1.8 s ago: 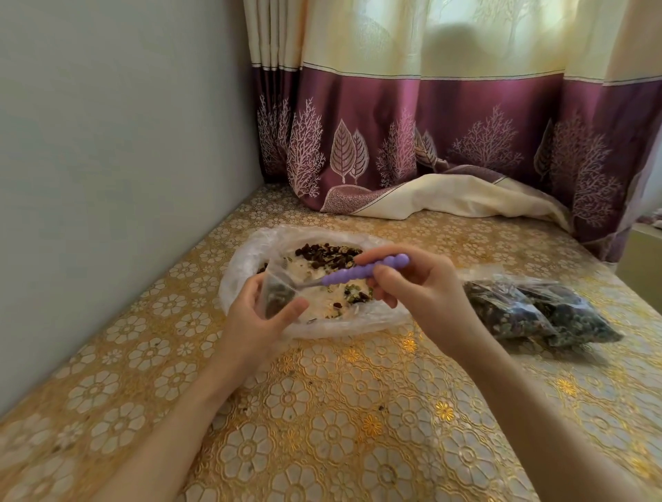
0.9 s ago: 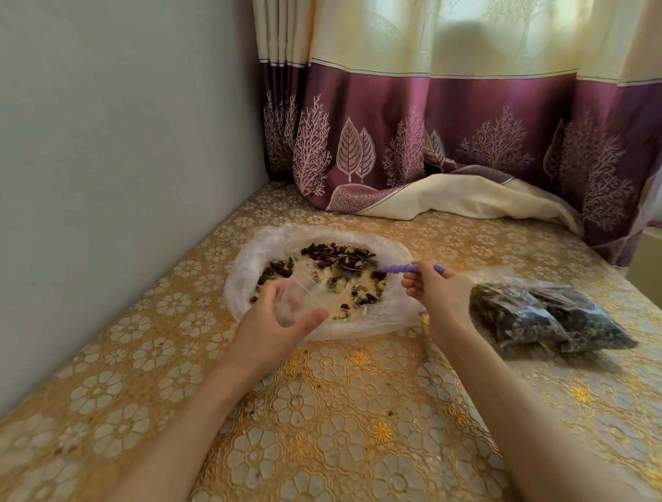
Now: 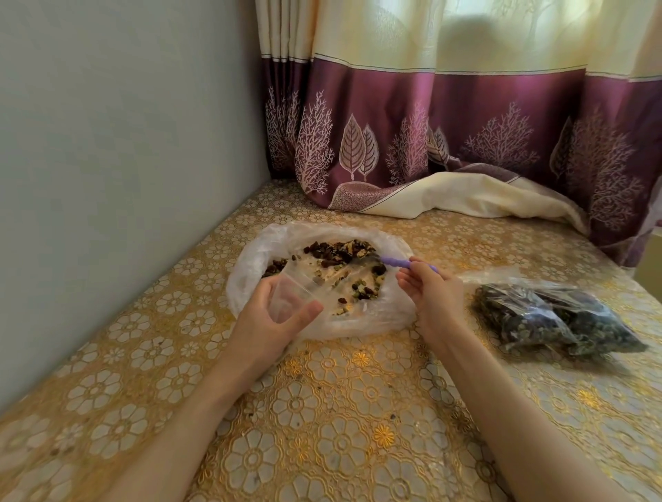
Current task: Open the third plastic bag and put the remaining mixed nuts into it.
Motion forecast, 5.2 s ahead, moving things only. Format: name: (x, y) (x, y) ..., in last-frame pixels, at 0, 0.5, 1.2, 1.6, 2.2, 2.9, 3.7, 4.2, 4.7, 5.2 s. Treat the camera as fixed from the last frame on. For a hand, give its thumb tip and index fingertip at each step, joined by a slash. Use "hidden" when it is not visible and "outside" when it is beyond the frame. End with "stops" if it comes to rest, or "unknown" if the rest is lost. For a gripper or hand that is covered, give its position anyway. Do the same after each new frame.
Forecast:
purple-handled metal spoon: (393, 262) (375, 246) (339, 262) (378, 231) (375, 260) (378, 254) (359, 249) (339, 254) (364, 260) (361, 250)
small clear zip bag: (291, 304) (283, 300) (279, 307) (285, 306) (296, 309) (295, 308) (279, 313) (280, 316) (288, 310) (293, 305)
left hand: (321, 304)/(300, 282) (312, 295)/(290, 277) (314, 302)/(293, 277) (316, 301)/(291, 278) (328, 310)/(298, 274) (331, 308)/(302, 279) (305, 286)/(288, 275) (302, 293)/(288, 277) (311, 298)/(297, 279) (321, 296)/(302, 280)
right hand: (409, 264)/(407, 259) (417, 240)/(407, 240) (375, 245)/(356, 242) (416, 221)/(406, 225) (404, 253)/(392, 259) (394, 255)/(384, 255) (401, 231)/(387, 232) (380, 240)/(359, 237) (391, 254)/(383, 259) (384, 246)/(373, 252)

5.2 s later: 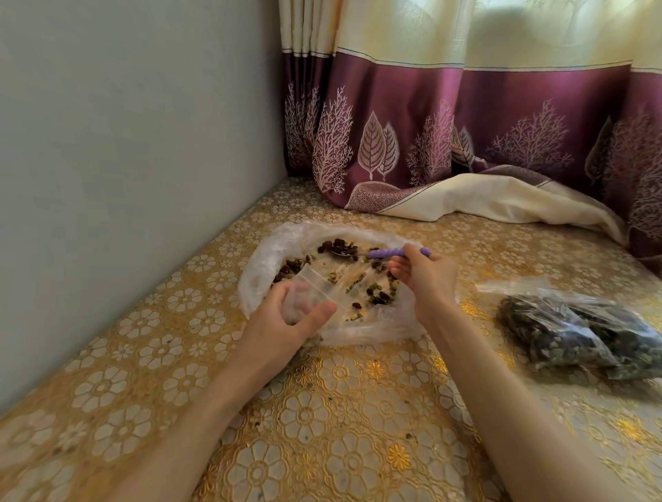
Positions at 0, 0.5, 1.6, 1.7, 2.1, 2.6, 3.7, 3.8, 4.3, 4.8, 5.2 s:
purple-handled metal spoon: (379, 254) (378, 253) (352, 267) (355, 260) (427, 282) (438, 305) (434, 304) (434, 301) (437, 295) (394, 289) (365, 291)
small clear zip bag: (305, 309) (304, 308) (291, 321) (290, 323) (306, 321) (309, 326) (306, 329) (306, 328) (304, 332) (297, 334) (293, 333)
left hand: (335, 303)/(316, 284) (331, 306)/(313, 280) (317, 288)/(305, 280) (315, 290)/(301, 273) (339, 319)/(323, 291) (345, 328)/(328, 291) (340, 328)/(324, 291) (339, 326)/(323, 289) (336, 322)/(318, 285) (324, 306)/(311, 283) (323, 299)/(308, 277)
right hand: (403, 250)/(391, 256) (397, 255)/(384, 257) (398, 255)/(377, 249) (406, 254)/(386, 245) (471, 268)/(456, 275) (489, 280)/(472, 302) (471, 299)/(453, 307) (465, 298)/(447, 304) (471, 295)/(459, 298) (447, 278)/(429, 282) (416, 296)/(399, 284)

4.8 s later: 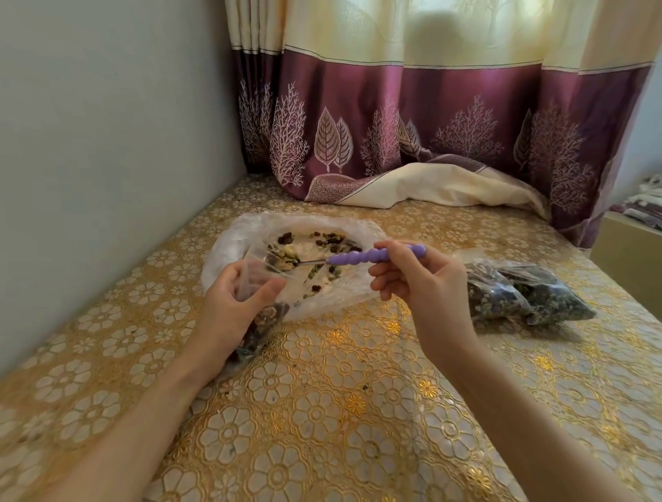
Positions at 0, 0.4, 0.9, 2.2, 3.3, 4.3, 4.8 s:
purple-handled metal spoon: (343, 259) (317, 260) (384, 257) (383, 258) (319, 241) (360, 243) (360, 237)
small clear zip bag: (261, 311) (256, 308) (232, 286) (267, 301) (260, 300) (269, 298) (271, 297)
left hand: (283, 281)/(271, 264) (281, 274)/(267, 257) (239, 243)/(228, 232) (278, 278)/(269, 269) (279, 274)/(266, 266) (276, 276)/(273, 266) (277, 274)/(273, 264)
right hand: (387, 245)/(372, 249) (361, 262)/(345, 251) (421, 243)/(408, 250) (405, 254)/(396, 258) (360, 229)/(341, 224) (384, 238)/(371, 243) (377, 236)/(365, 239)

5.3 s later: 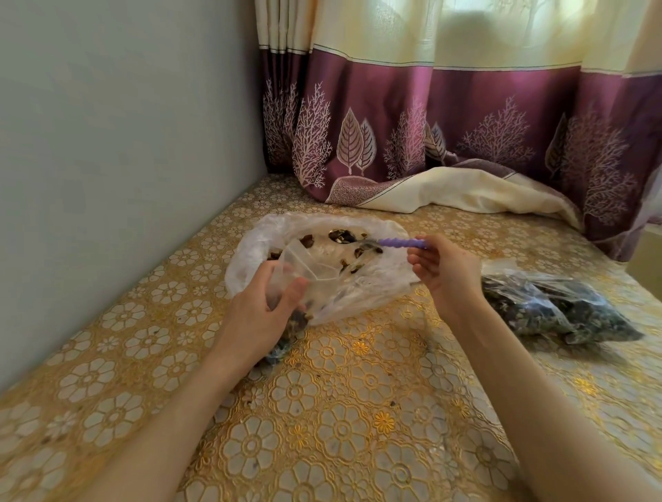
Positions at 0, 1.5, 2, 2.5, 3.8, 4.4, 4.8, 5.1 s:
purple-handled metal spoon: (389, 242) (387, 270) (392, 265) (407, 255) (360, 237) (405, 218) (426, 256) (364, 284)
small clear zip bag: (294, 300) (295, 301) (294, 303) (291, 308) (287, 307) (290, 304) (273, 284) (259, 279)
left hand: (306, 279)/(301, 271) (303, 278)/(298, 268) (302, 280)/(297, 271) (302, 276)/(290, 269) (303, 280)/(296, 271) (301, 277)/(292, 268) (277, 256)/(281, 253) (256, 247)/(259, 237)
right hand: (421, 241)/(411, 242) (421, 255)/(411, 265) (429, 251)/(415, 261) (434, 247)/(421, 257) (401, 211)/(389, 218) (445, 214)/(433, 216) (388, 187)/(385, 214) (356, 299)/(355, 289)

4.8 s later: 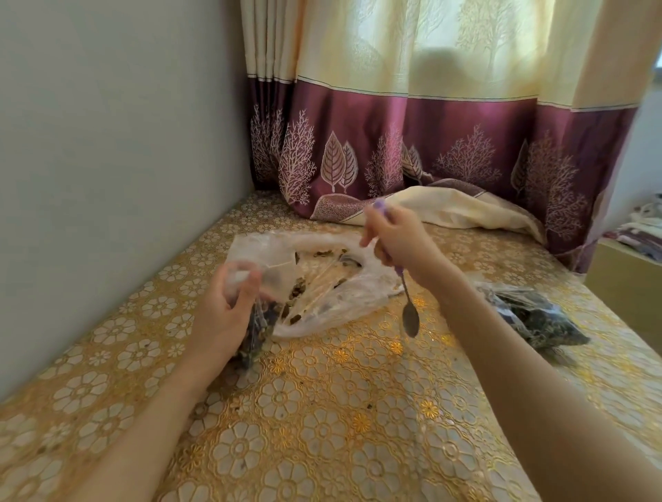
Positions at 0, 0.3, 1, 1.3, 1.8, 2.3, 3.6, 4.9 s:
purple-handled metal spoon: (399, 271) (344, 296) (416, 337) (420, 265) (359, 307) (361, 290) (382, 249) (388, 281)
small clear zip bag: (260, 298) (246, 294) (223, 291) (226, 292) (248, 307) (249, 311) (258, 325) (250, 318)
large white plastic bag of mixed nuts: (313, 283) (307, 283) (338, 342) (347, 340) stops
left hand: (263, 272)/(267, 270) (243, 265)/(246, 255) (211, 247)/(225, 257) (211, 247)/(223, 249) (243, 269)/(249, 263) (243, 270)/(249, 268) (274, 289)/(266, 279) (261, 279)/(253, 269)
right hand: (364, 209)/(362, 233) (337, 311)/(336, 302) (381, 358)/(373, 357) (444, 205)/(421, 235) (368, 263)/(361, 303) (373, 262)/(364, 285) (405, 224)/(390, 245) (400, 253)/(391, 272)

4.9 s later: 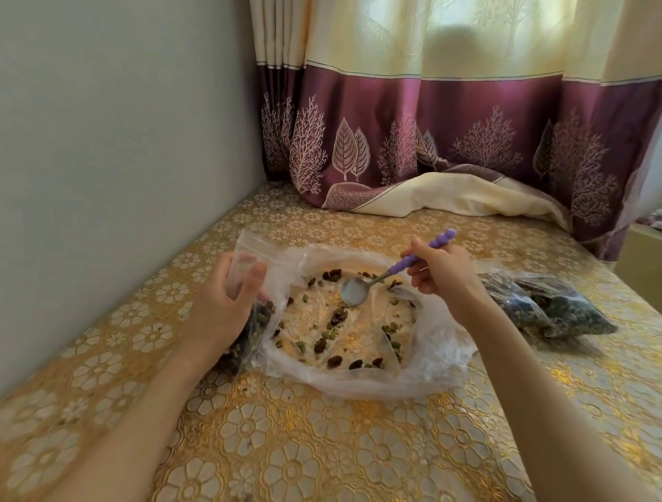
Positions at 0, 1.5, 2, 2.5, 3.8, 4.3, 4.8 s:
purple-handled metal spoon: (398, 267) (365, 304) (384, 224) (346, 229) (396, 309) (373, 311) (395, 237)
small clear zip bag: (258, 301) (260, 303) (262, 311) (263, 305) (270, 308) stops
left hand: (267, 262)/(261, 254) (268, 266)/(263, 259) (281, 279)/(275, 268) (276, 270)/(271, 269) (282, 276)/(274, 273) (283, 277)/(275, 269) (288, 285)/(279, 271)
right hand: (412, 238)/(402, 257) (372, 275)/(371, 300) (409, 195)/(390, 222) (367, 207)/(352, 222) (393, 268)/(399, 300) (379, 273)/(376, 306) (421, 204)/(401, 234)

